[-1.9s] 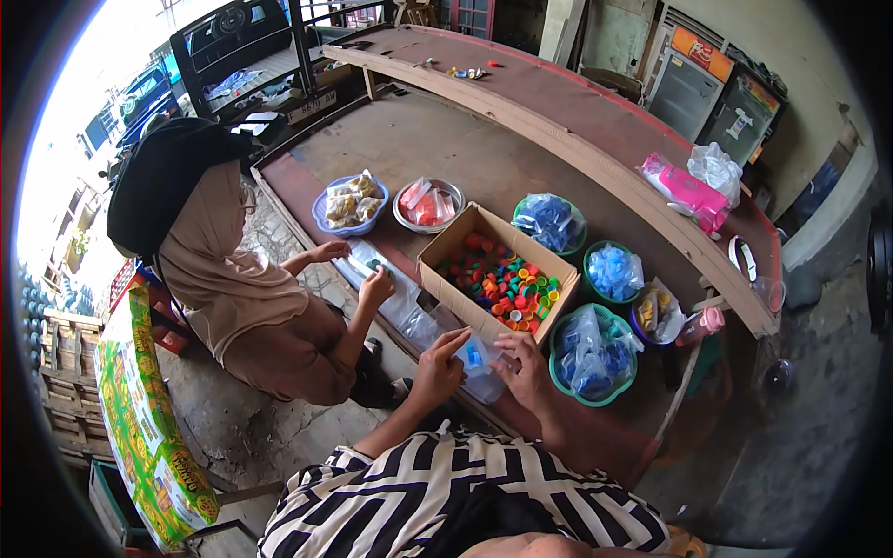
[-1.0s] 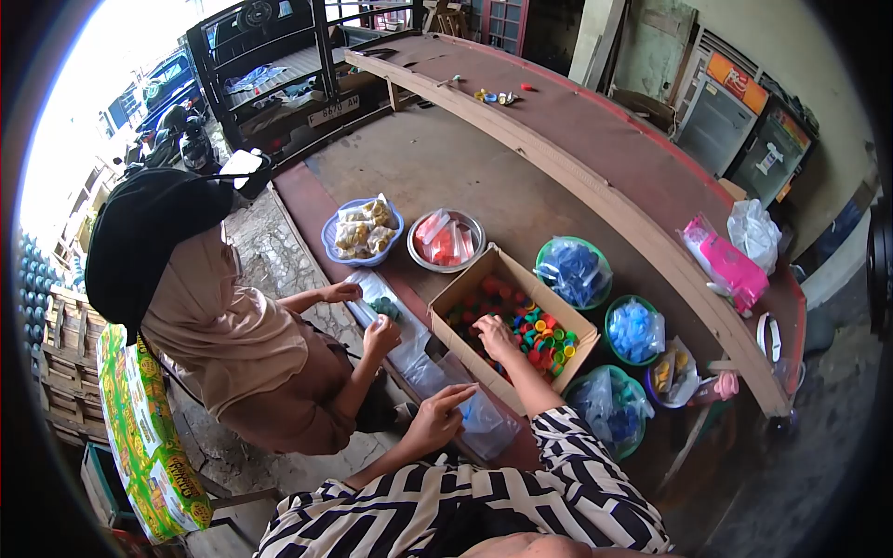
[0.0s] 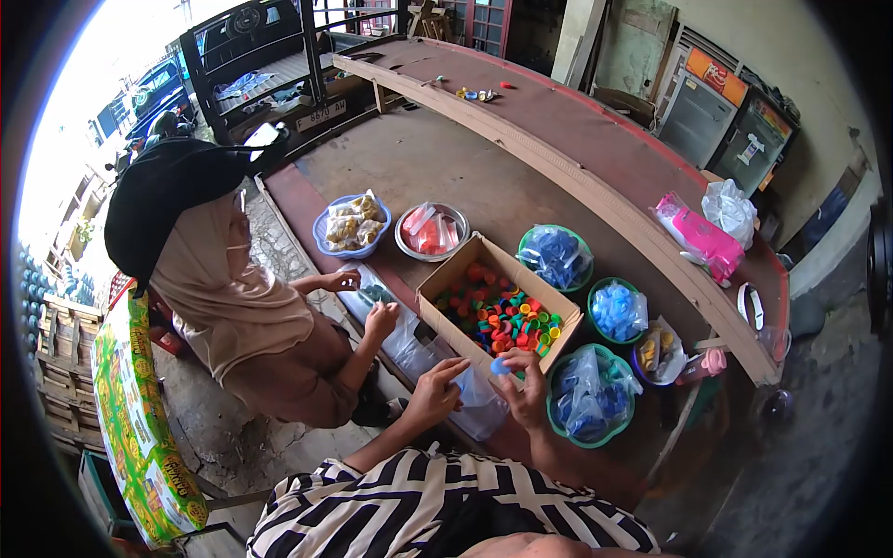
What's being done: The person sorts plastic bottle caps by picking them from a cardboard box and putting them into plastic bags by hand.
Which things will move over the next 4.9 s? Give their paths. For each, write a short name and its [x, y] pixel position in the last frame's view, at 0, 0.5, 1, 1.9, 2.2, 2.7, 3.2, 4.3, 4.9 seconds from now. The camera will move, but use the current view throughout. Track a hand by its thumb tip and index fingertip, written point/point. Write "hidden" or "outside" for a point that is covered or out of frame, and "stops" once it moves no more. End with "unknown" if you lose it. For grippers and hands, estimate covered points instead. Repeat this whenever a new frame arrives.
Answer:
clear plastic bag of light blue caps: [473, 388] [480, 400] [511, 440] [536, 441] [530, 438] [492, 413] [474, 363] [466, 374] [445, 394]
left hand: [454, 383]/[471, 358] [468, 398]/[483, 373] [504, 449]/[507, 388] [525, 444]/[525, 424] [525, 444]/[530, 411] [505, 410]/[507, 376] [455, 368]/[456, 352] [447, 379]/[463, 352] [428, 399]/[432, 381]
right hand: [499, 372]/[507, 360] [487, 418]/[496, 405] [524, 437]/[528, 432] [560, 439]/[556, 425] [557, 431]/[553, 411] [500, 422]/[496, 390] [519, 337]/[519, 334] [504, 336]/[506, 331] [488, 341]/[485, 336]

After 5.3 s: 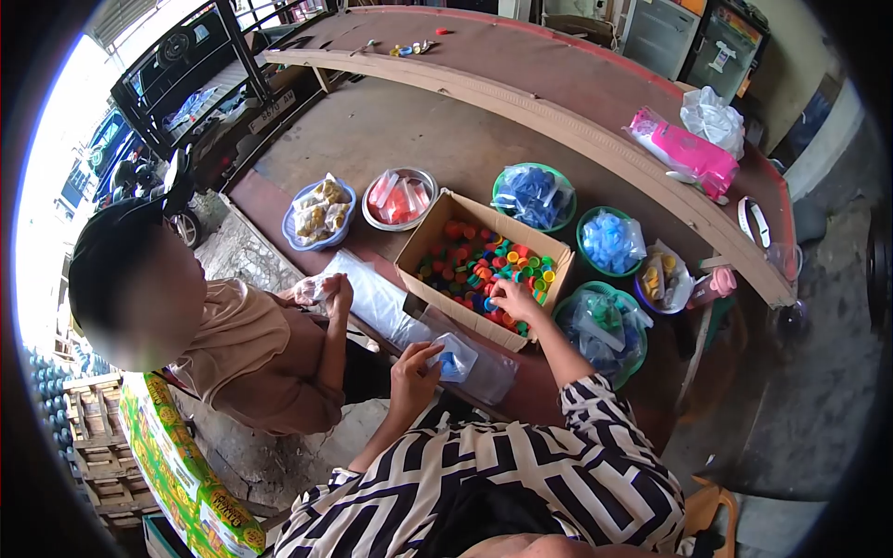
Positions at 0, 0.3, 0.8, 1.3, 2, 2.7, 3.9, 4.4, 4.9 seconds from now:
clear plastic bag of light blue caps: [453, 359] [480, 348] [485, 355] [487, 349] [493, 366] [481, 377] [487, 342] [493, 362] [480, 360]
left hand: [440, 361]/[441, 342] [466, 351]/[473, 323] [480, 366]/[480, 331] [482, 358]/[481, 323] [481, 375]/[484, 342] [463, 377]/[465, 357] [473, 336]/[481, 315] [473, 353]/[482, 324] [463, 361]/[469, 337]
right hand: [490, 298]/[494, 292] [502, 319]/[508, 314] [512, 276]/[507, 272] [507, 286]/[509, 269] [497, 372]/[502, 350] [562, 295]/[565, 290] [528, 265]/[529, 261] [503, 342]/[503, 329] [543, 271]/[539, 271]

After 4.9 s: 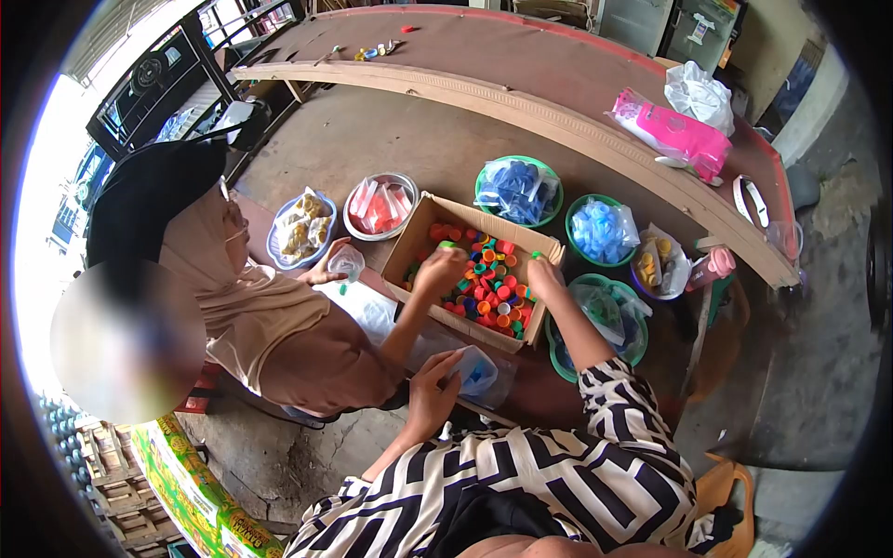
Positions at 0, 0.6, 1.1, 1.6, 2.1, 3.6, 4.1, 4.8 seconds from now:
clear plastic bag of light blue caps: [474, 371] [504, 342] [508, 330] [500, 344] [477, 404] [484, 459] [533, 420] [522, 423]
left hand: [456, 373]/[460, 349] [488, 339]/[497, 324] [493, 326]/[502, 308] [487, 342]/[492, 316] [477, 422]/[446, 370] [461, 474]/[468, 463] [515, 422]/[519, 412] [497, 429]/[499, 440]
right hand: [534, 268]/[530, 268] [530, 255]/[532, 257] [530, 260]/[532, 258] [509, 335]/[514, 313] [497, 409]/[499, 402] [493, 471]/[493, 456] [541, 428]/[542, 419] [518, 457]/[515, 431]

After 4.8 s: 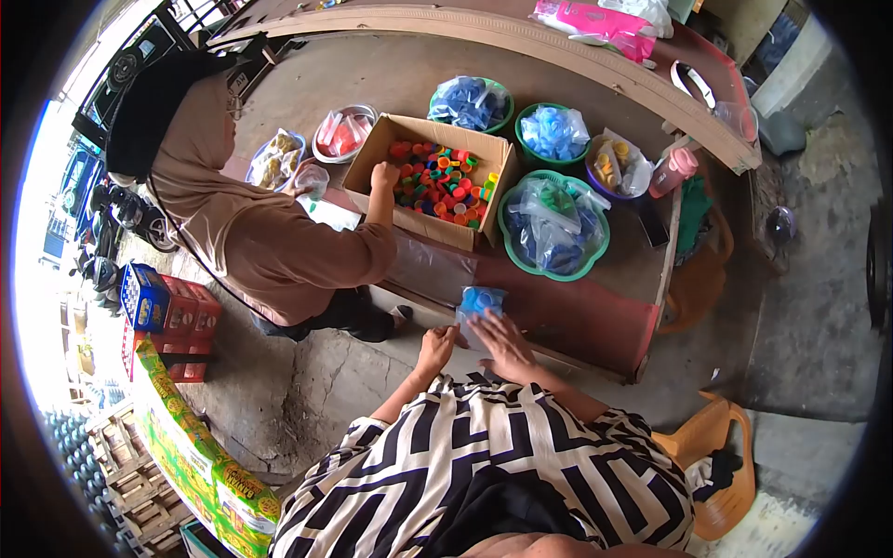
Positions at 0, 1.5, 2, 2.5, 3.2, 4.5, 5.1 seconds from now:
clear plastic bag of light blue caps: [480, 314] [509, 305] [545, 263] [558, 124] [549, 130] stops
left hand: [455, 320]/[460, 336] [522, 297]/[511, 283] [532, 245]/[527, 248] [492, 274]/[487, 263] [496, 281]/[490, 272] [460, 268]/[457, 267] [447, 249]/[441, 252]
right hand: [480, 353]/[472, 318] [522, 272]/[523, 267] [560, 247]/[564, 227] [577, 100]/[582, 101] [537, 118]/[542, 98] [491, 268]/[494, 254] [469, 275]/[468, 268]

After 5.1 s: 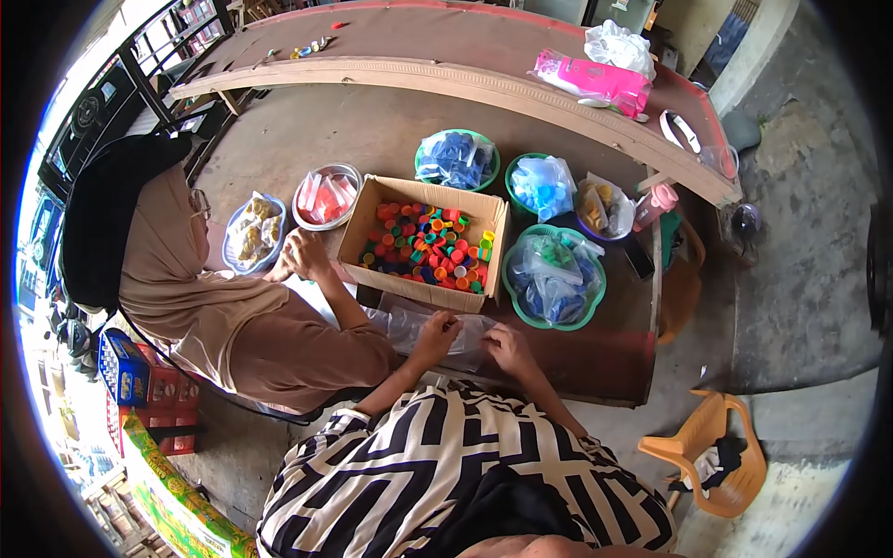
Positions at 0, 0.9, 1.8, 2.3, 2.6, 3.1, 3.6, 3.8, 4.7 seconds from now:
clear plastic bag for green caps: [463, 339] [455, 333] [441, 314] [437, 326] [422, 320] [422, 302] [402, 308] stops
left hand: [462, 320]/[455, 322] [442, 328]/[455, 316] [429, 318]/[430, 296] [426, 328]/[427, 307] [412, 323]/[412, 300] [411, 309]/[408, 278] [387, 319]/[382, 290] [392, 313]/[389, 283] [392, 314]/[387, 285]
right hand: [486, 341]/[483, 335] [485, 292]/[487, 292] [474, 234]/[474, 234] [479, 246]/[481, 247] [478, 250]/[479, 250] [433, 270]/[430, 264] [469, 226]/[473, 226] [460, 220]/[462, 219] [427, 227]/[425, 226]

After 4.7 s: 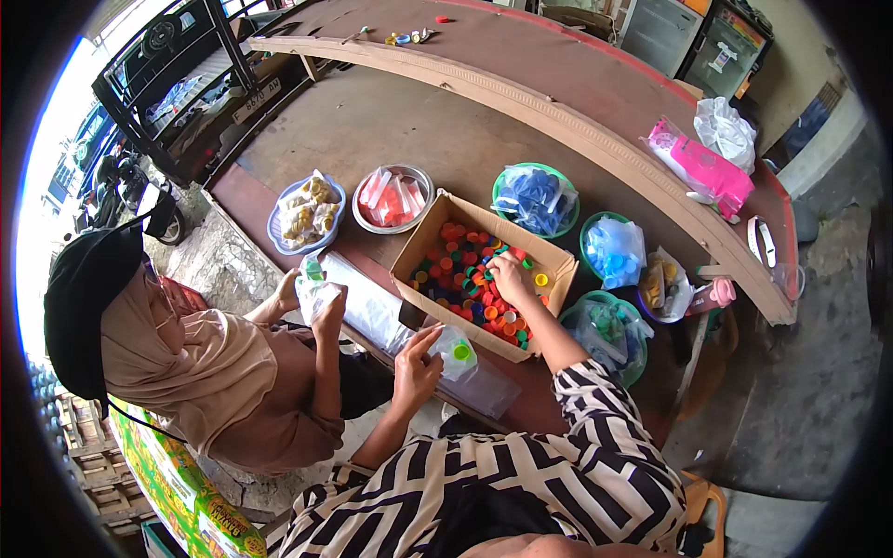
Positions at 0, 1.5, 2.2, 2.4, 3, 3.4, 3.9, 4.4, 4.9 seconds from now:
clear plastic bag for green caps: [455, 353] [456, 346] [450, 363] [460, 365] [480, 366] [480, 390] [475, 374] stops
teal bottle cap: hidden [480, 295] [455, 365] [459, 361] hidden hidden hidden hidden hidden
left hand: [437, 356]/[440, 326] [440, 344]/[444, 317] [435, 368]/[442, 341] [446, 366]/[451, 338] [465, 367]/[474, 339] [460, 393]/[477, 367] [459, 370]/[467, 341] [464, 376]/[475, 348] [459, 377]/[468, 348]
right hand: [491, 266]/[489, 263] [484, 301]/[484, 296] [472, 281]/[472, 279] [495, 294]/[497, 286] [522, 304]/[521, 300] [514, 290]/[517, 282] [505, 343]/[510, 323] [526, 294]/[524, 286] [520, 282]/[522, 278]

